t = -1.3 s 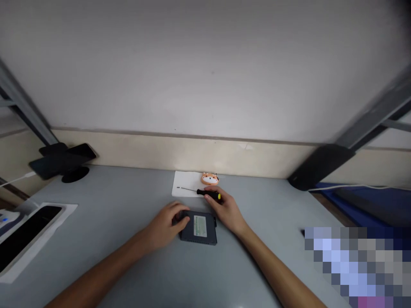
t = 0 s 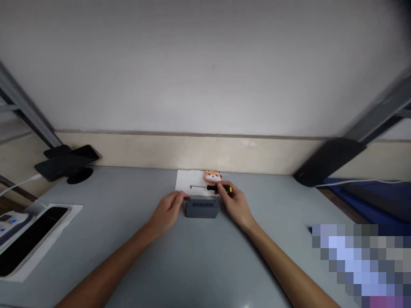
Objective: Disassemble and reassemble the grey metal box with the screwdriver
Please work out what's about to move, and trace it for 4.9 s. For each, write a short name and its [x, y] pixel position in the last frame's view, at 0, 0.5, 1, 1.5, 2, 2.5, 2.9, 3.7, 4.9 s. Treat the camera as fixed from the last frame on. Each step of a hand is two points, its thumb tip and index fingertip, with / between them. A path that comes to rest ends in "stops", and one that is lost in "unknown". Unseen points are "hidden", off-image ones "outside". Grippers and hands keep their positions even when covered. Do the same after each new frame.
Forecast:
black and yellow screwdriver: [214, 187] [212, 187] [212, 188] [215, 187] [252, 189] stops
grey metal box cover: [202, 208] [202, 208] [202, 208] [202, 208] [206, 208] [208, 209] stops
left hand: [183, 192]/[187, 201] [188, 189]/[188, 188] [186, 188]/[187, 188] [188, 188]/[188, 185] [209, 210]/[211, 201] [208, 212]/[213, 202] stops
right hand: [218, 184]/[214, 184] [219, 184]/[214, 185] [219, 184]/[215, 186] [225, 181]/[219, 185] [259, 172]/[258, 181] [253, 174]/[253, 183] [256, 173]/[255, 182] [255, 175]/[253, 183] [255, 178]/[254, 184]

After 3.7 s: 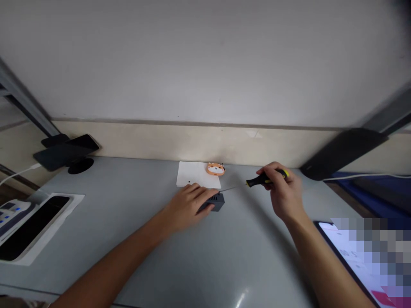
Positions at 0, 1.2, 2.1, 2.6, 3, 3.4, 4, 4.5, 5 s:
black and yellow screwdriver: [255, 181] [256, 183] [242, 176] [214, 184] [230, 174] [235, 182] stops
grey metal box cover: [213, 202] [214, 203] [220, 206] [223, 213] [215, 203] stops
small black screw: [189, 181] [189, 181] [189, 181] [189, 181] [199, 174] [201, 190] hidden hidden hidden
left hand: [212, 205]/[218, 195] [212, 205]/[218, 197] [214, 210]/[222, 202] [216, 216]/[226, 207] [214, 208]/[218, 194] [190, 185]/[194, 185] [189, 187]/[194, 189] [191, 190]/[196, 194] [191, 191]/[198, 197]
right hand: [263, 168]/[260, 176] [264, 171]/[261, 177] [249, 168]/[245, 173] [219, 183]/[215, 180] [241, 171]/[233, 171] [248, 171]/[241, 177] [244, 174]/[240, 180] stops

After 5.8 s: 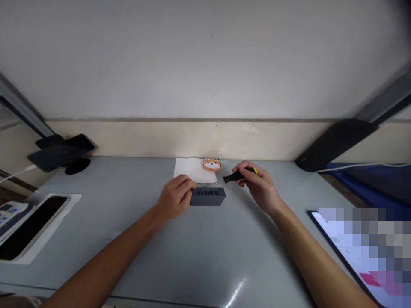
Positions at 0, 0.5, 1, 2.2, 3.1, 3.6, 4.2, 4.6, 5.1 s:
black and yellow screwdriver: [231, 178] [240, 171] [255, 172] [231, 187] [231, 177] [238, 185] [235, 189] [215, 186] [214, 183]
grey metal box cover: [207, 196] [208, 197] [203, 194] [203, 196] [203, 195] [200, 203] [191, 214] stops
left hand: [188, 188]/[196, 191] [196, 195]/[202, 191] [195, 187]/[196, 185] [200, 195]/[203, 191] [180, 172]/[180, 171] [198, 203]/[186, 197] [190, 199]/[188, 201] [182, 186]/[182, 190] [188, 188]/[188, 185]
right hand: [240, 168]/[237, 173] [251, 163]/[248, 167] [265, 159]/[263, 167] [242, 173]/[240, 183] [242, 166]/[238, 174] [243, 172]/[244, 180] [241, 174]/[242, 184] [220, 179]/[220, 184] [220, 178]/[220, 181]

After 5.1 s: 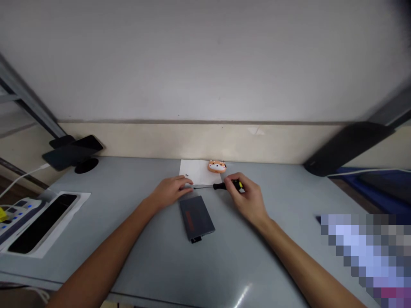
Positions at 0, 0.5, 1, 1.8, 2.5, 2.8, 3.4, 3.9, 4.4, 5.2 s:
black and yellow screwdriver: [220, 186] [220, 184] [228, 178] [243, 203] [246, 198] [246, 199] [221, 206] [237, 189] [247, 185] [234, 190]
grey metal box cover: [196, 217] [196, 217] [196, 217] [199, 217] [209, 203] [210, 202] [215, 201] [229, 202] [239, 201] [230, 207]
left hand: [193, 190]/[193, 187] [193, 187]/[193, 188] [186, 177]/[185, 178] [192, 231]/[207, 199] [206, 217]/[208, 194] [206, 216]/[209, 193] [208, 228]/[215, 191] [201, 220]/[213, 191] [204, 215]/[211, 192] [207, 213]/[209, 198]
right hand: [226, 180]/[225, 184] [228, 177]/[228, 181] [239, 172]/[237, 176] [246, 179]/[247, 195] [252, 181]/[257, 195] [252, 182]/[252, 196] [229, 193]/[227, 203] [246, 173]/[243, 183] [257, 169]/[251, 179] [238, 178]/[237, 187]

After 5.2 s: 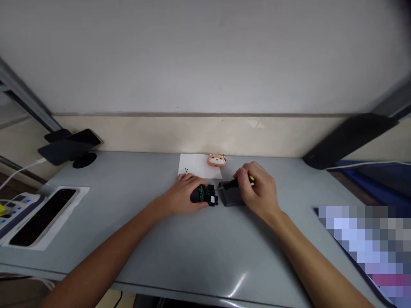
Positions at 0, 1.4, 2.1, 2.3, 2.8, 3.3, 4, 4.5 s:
black and yellow screwdriver: [233, 183] [221, 174] [225, 175] [223, 175] [224, 175] stops
right hand: [238, 171]/[237, 179] [235, 152]/[223, 162] [240, 151]/[231, 164] [234, 154]/[230, 162] [237, 150]/[228, 160] [240, 150]/[229, 163] [238, 150]/[229, 160] [244, 146]/[232, 165]

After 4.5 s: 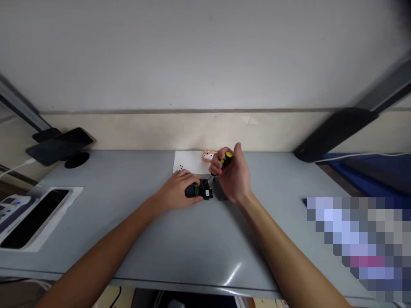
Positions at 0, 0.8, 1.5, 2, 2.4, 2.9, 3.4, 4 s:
right hand: [236, 141]/[224, 160] [228, 145]/[219, 161] stops

